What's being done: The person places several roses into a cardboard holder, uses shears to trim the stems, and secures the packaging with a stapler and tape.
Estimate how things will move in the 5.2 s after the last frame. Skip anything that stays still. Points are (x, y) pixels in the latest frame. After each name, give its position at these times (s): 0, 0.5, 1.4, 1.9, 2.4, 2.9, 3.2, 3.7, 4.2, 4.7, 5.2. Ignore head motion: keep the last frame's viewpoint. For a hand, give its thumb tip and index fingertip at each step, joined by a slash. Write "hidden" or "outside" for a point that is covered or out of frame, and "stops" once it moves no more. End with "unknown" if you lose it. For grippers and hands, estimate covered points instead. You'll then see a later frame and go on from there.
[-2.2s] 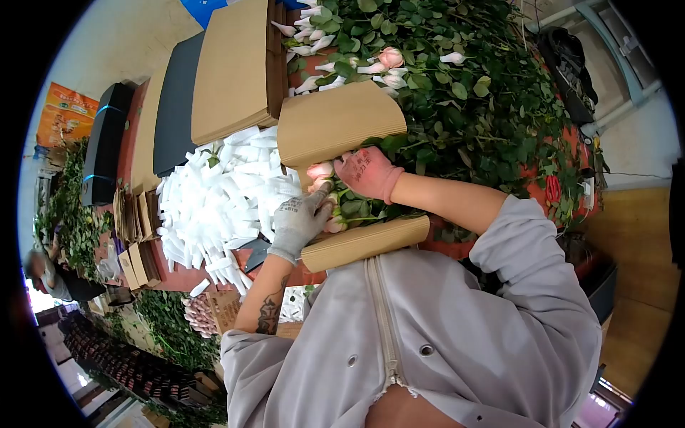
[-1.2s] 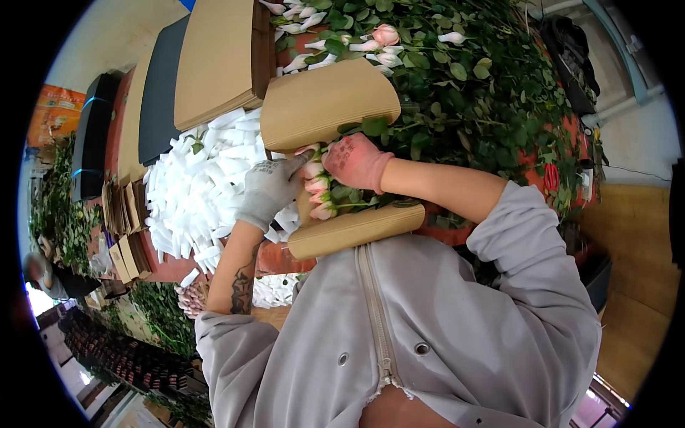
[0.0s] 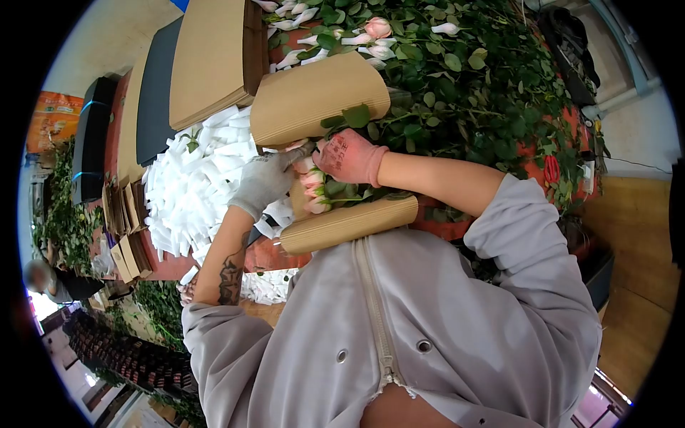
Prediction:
large brown cardboard sheet: (210, 56) (210, 56) (210, 56) (210, 56) (210, 56) (314, 27) (324, 222) (323, 187) (336, 177) (337, 176) (329, 174)
small brown cardboard divider: (120, 260) (120, 260) (120, 260) (120, 260) (120, 260) (120, 260) (120, 260) (120, 260) (120, 267) (113, 266) (303, 181)
left hand: (288, 167)/(300, 152) (304, 163)/(304, 147) (309, 190)/(307, 147) (309, 190)/(306, 146) (297, 194)/(295, 153) (236, 141)/(169, 114) (296, 249)/(306, 222) (141, 249)/(133, 250) (138, 255)/(129, 264) (119, 267)/(115, 273) (260, 210)/(303, 194)
right hand: (332, 162)/(332, 158) (337, 178)/(337, 164) (337, 202)/(339, 190) (337, 198)/(337, 191) (333, 194)/(327, 179) outside (323, 192)/(300, 177) (346, 201)/(315, 191) (354, 202)/(334, 186) (356, 204)/(332, 184) (333, 187)/(325, 150)

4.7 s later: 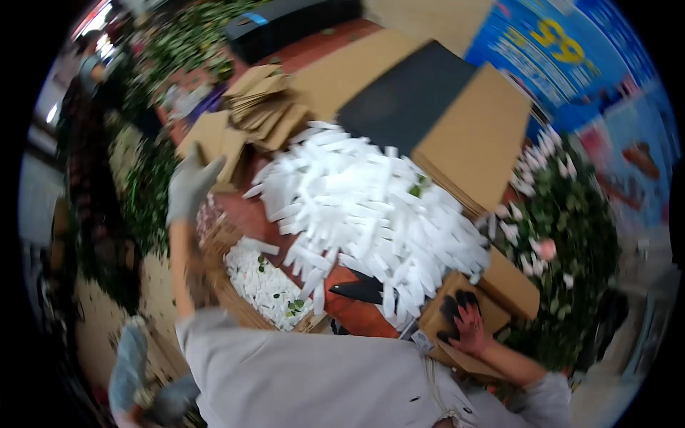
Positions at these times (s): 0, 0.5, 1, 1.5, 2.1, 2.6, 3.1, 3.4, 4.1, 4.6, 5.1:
small brown cardboard divider: (205, 139) (468, 320) (486, 328) (484, 330) (460, 316) stops
bunch of pink roses: hidden hidden hidden hidden hidden (594, 283) (561, 285) (598, 288) (596, 292) (634, 356) (614, 342)
left hand: (223, 159)/(201, 150) (458, 327)/(457, 325) (442, 358)/(442, 347) (454, 358)/(459, 348) (519, 348)/(512, 334) (557, 277)/(554, 265) (566, 278)/(559, 283) (569, 279)/(566, 276) (574, 272)/(566, 274) (549, 256)/(552, 243) (558, 239)/(551, 236)
right hand: (446, 342)/(449, 318) (467, 332)/(479, 304) (497, 329)/(485, 331) (475, 321)/(477, 322) (554, 278)/(554, 275) (594, 289)/(602, 279) (556, 305)/(566, 289) (597, 309)/(602, 300) (598, 306)/(608, 294) unknown

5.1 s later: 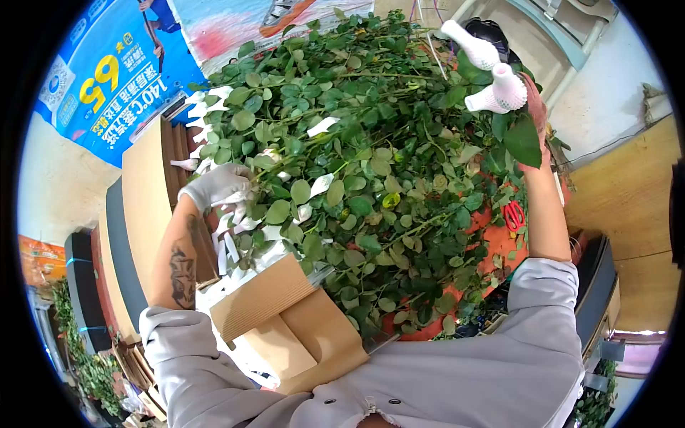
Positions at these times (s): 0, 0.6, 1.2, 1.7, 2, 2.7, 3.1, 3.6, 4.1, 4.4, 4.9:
bunch of pink roses: (498, 96) (314, 168) hidden (303, 360) (301, 331) (301, 339) (296, 341) (297, 348) stops
white mesh bud sleeve: hidden hidden hidden hidden hidden (273, 351) (265, 360) (274, 375) (277, 368) (289, 375) (283, 369)
white mesh bud sleeve: hidden hidden hidden hidden hidden hidden (258, 333) (255, 331) (248, 338) (260, 376) (239, 389)
left hand: (250, 186)/(252, 186) (247, 144)/(282, 157) (140, 339)/(155, 299) (311, 404)/(300, 379) (312, 397)/(300, 385) (269, 372)/(255, 355) (278, 368)/(253, 346) (282, 384)/(265, 363) (276, 377)/(270, 360) (267, 365)/(260, 350) (275, 379)/(267, 368)
right hand: (500, 104)/(514, 71) (348, 145)/(326, 106) unknown

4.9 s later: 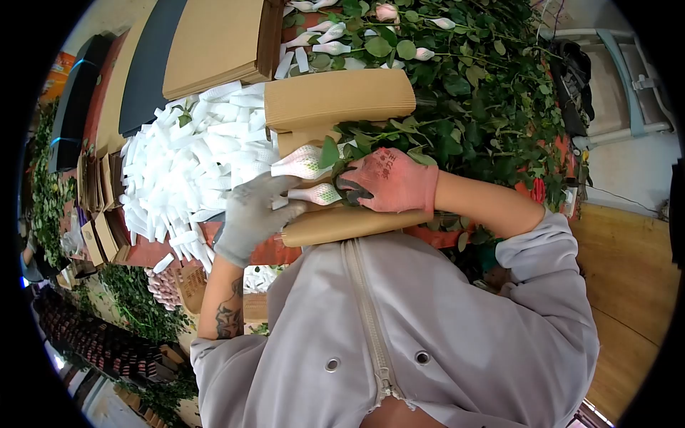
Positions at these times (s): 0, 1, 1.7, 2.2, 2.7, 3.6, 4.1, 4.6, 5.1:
bunch of pink roses: (345, 171) (345, 168) (351, 158) (352, 180) (350, 179) (343, 176) (346, 166) stops
white mesh bud sleeve: (316, 194) (260, 196) hidden hidden hidden hidden hidden hidden hidden
white mesh bud sleeve: (302, 163) (302, 163) (299, 139) (308, 199) (316, 185) (314, 185) hidden hidden hidden
white mesh bud sleeve: hidden (337, 157) (337, 157) (337, 157) (337, 157) (337, 157) (337, 157) (332, 167) (308, 169)
left hand: (299, 204)/(293, 186) (244, 205)/(244, 195) (341, 237)/(328, 208) (340, 239)/(326, 213) (339, 238)/(326, 206) (293, 190)/(291, 180) (334, 221)/(315, 184) (348, 227)/(323, 199) (346, 227)/(321, 203)
right hand: (362, 200)/(348, 184) (354, 203)/(350, 190) (366, 151)/(354, 123) (384, 190)/(366, 161) (370, 193)/(355, 169) (360, 183)/(347, 174) (360, 194)/(350, 182) (362, 173)/(350, 151) (346, 177)/(338, 157)

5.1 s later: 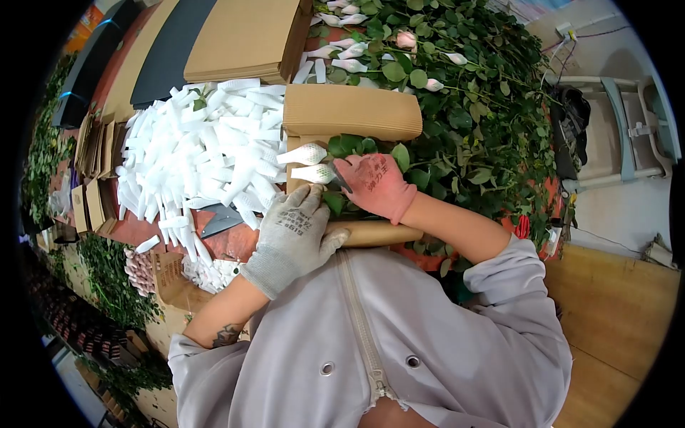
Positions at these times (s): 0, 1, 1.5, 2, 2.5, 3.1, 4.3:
bunch of pink roses: (345, 180) (338, 181) (340, 183) (338, 191) (337, 194) (346, 190) (346, 190)
white mesh bud sleeve: (304, 155) (304, 155) (319, 153) (327, 156) (237, 143) hidden hidden
left hand: (342, 234)/(321, 208) (326, 206)/(323, 176) (329, 213)/(323, 183) (310, 169)/(315, 153) (242, 155)/(243, 140) (324, 173)/(332, 153) (328, 191)/(329, 153)
right hand: (347, 187)/(342, 167) (351, 187)/(343, 173) (351, 162)/(349, 153) (353, 170)/(343, 152) (356, 172)/(344, 154) (440, 86)/(440, 83) (657, 149)/(657, 145)

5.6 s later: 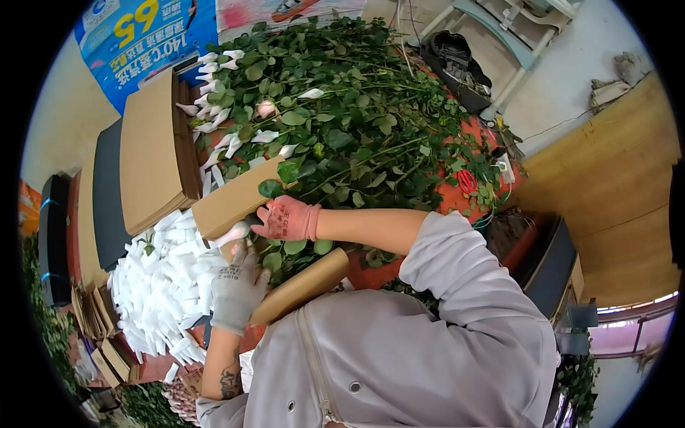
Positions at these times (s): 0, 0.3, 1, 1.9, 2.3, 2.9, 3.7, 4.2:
left hand: (267, 271)/(252, 246) (265, 274)/(249, 248) (218, 254)/(219, 256) (246, 265)/(242, 241) (236, 279)/(220, 253) (249, 287)/(226, 249) (252, 272)/(252, 276) (253, 276)/(253, 274)
right hand: (268, 227)/(256, 226) (279, 213)/(262, 210) (266, 230)/(254, 228) (265, 224)/(253, 221) (268, 241)/(253, 232) (278, 256)/(265, 238) (287, 274)/(278, 264) (279, 276)/(276, 267)

